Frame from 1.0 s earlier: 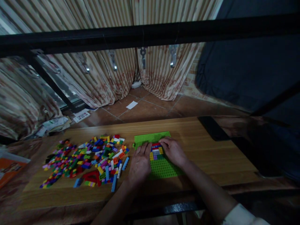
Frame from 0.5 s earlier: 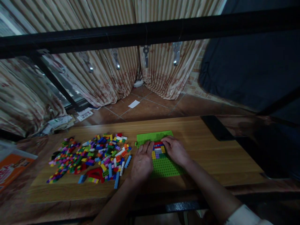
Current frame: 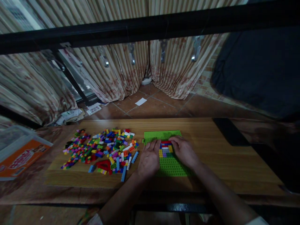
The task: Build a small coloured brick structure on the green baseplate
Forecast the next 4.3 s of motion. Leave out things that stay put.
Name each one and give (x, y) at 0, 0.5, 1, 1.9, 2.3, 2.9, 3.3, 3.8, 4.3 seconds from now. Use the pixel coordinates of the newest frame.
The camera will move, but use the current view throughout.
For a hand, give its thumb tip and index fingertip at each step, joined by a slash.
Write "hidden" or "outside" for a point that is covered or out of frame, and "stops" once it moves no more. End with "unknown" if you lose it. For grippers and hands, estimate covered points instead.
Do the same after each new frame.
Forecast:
black smartphone: (231, 132) (231, 132) (231, 132) (231, 132) (230, 129) (231, 132) (229, 141) stops
left hand: (156, 153)/(160, 141) (157, 155)/(160, 141) (158, 154)/(160, 142) (155, 153)/(160, 140) (151, 151)/(159, 140) (151, 149)/(157, 140) (153, 148)/(158, 139) stops
right hand: (172, 140)/(168, 143) (173, 141)/(168, 143) (173, 142)/(168, 143) (179, 137)/(175, 135) (228, 129)/(252, 128) (228, 137)/(250, 130) (222, 147)/(247, 143) (220, 145)/(242, 144) (221, 144)/(242, 142)

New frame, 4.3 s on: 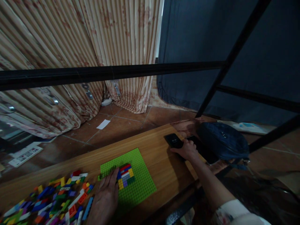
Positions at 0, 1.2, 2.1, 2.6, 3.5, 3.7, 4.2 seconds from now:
right hand: (172, 149)/(183, 141) (182, 137)/(186, 144) (185, 149)/(192, 143) (184, 149)/(188, 148) (185, 141)/(184, 139) (179, 141)/(176, 137) (172, 144)/(170, 140)

